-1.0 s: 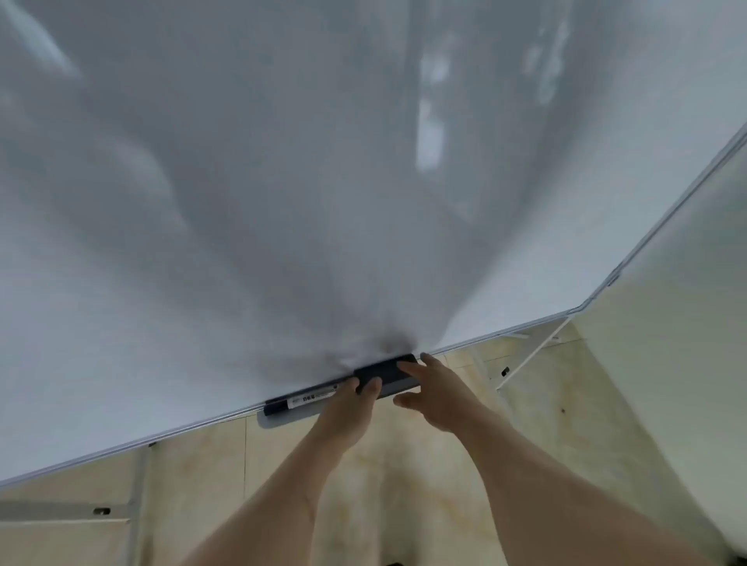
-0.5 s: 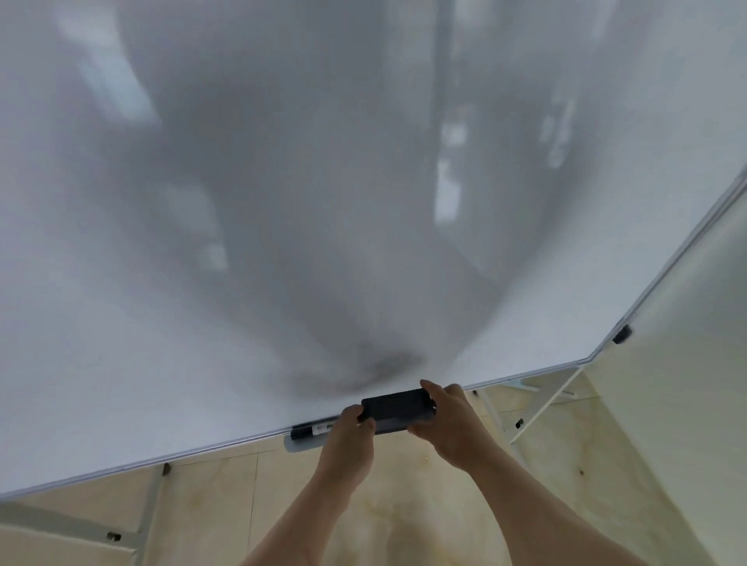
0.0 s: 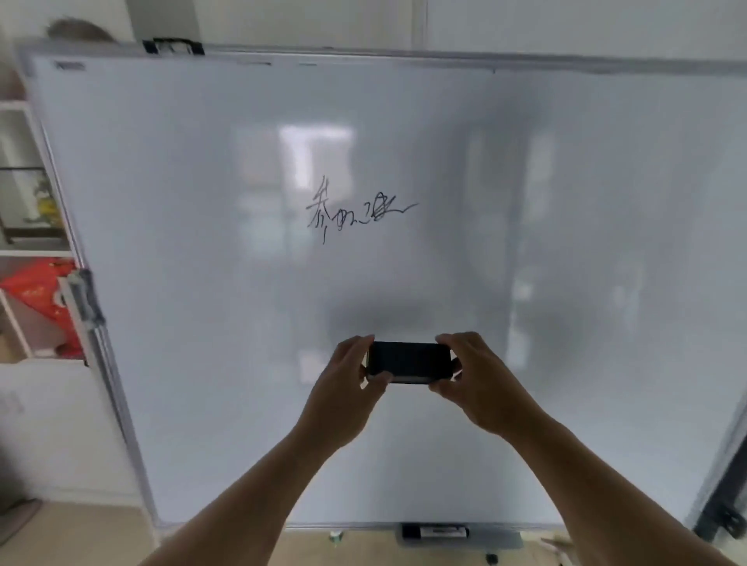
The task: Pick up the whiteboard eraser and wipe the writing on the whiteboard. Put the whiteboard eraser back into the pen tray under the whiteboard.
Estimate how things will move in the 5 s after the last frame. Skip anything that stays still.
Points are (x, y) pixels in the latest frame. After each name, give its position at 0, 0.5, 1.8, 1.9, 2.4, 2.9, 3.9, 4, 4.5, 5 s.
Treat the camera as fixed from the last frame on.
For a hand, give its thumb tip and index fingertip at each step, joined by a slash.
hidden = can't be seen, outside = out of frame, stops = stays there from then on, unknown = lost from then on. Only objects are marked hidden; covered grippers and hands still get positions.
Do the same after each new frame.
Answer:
black whiteboard eraser: (410, 361) (391, 162) (395, 254) (386, 255) (348, 161) (331, 200) (349, 384) (384, 424) (504, 486) (511, 499)
left hand: (387, 369)/(375, 333) (361, 186)/(360, 142) (374, 286)/(368, 255) (365, 287)/(360, 255) (321, 184)/(317, 141) (311, 228)/(305, 193) (337, 416)/(332, 388) (368, 455)/(364, 425) (488, 523)/(477, 495) (496, 540)/(491, 524)
right hand: (433, 382)/(436, 340) (417, 188)/(424, 145) (417, 290)/(420, 254) (409, 292)/(411, 256) (374, 188)/(378, 149) (362, 230)/(361, 192) (377, 412)/(375, 381) (410, 456)/(406, 421) (526, 532)/(521, 502) (526, 544)/(528, 524)

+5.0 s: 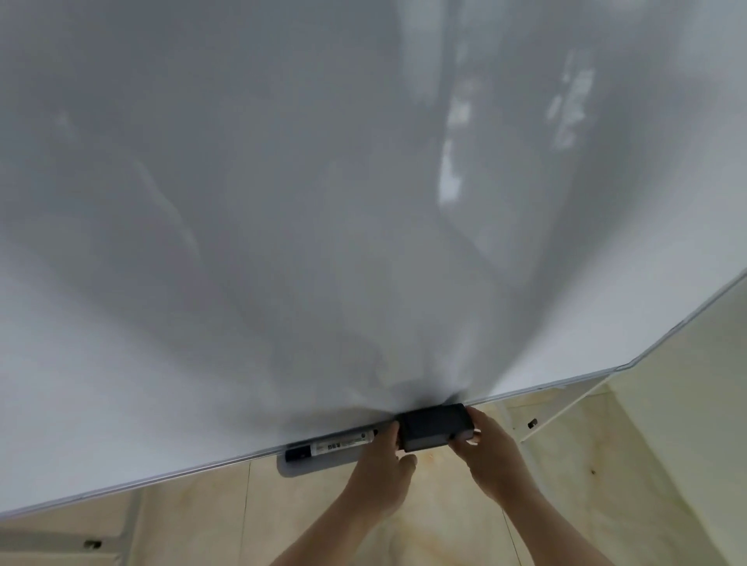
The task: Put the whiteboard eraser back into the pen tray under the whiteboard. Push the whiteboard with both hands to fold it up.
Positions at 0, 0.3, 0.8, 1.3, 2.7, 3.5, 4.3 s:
whiteboard on a stand: (362, 181) (362, 181) (362, 181) (362, 181) outside hidden outside
left hand: (413, 457)/(408, 429) (329, 455)/(316, 417) outside unknown
right hand: (452, 444)/(456, 415) (433, 444)/(462, 397) outside unknown

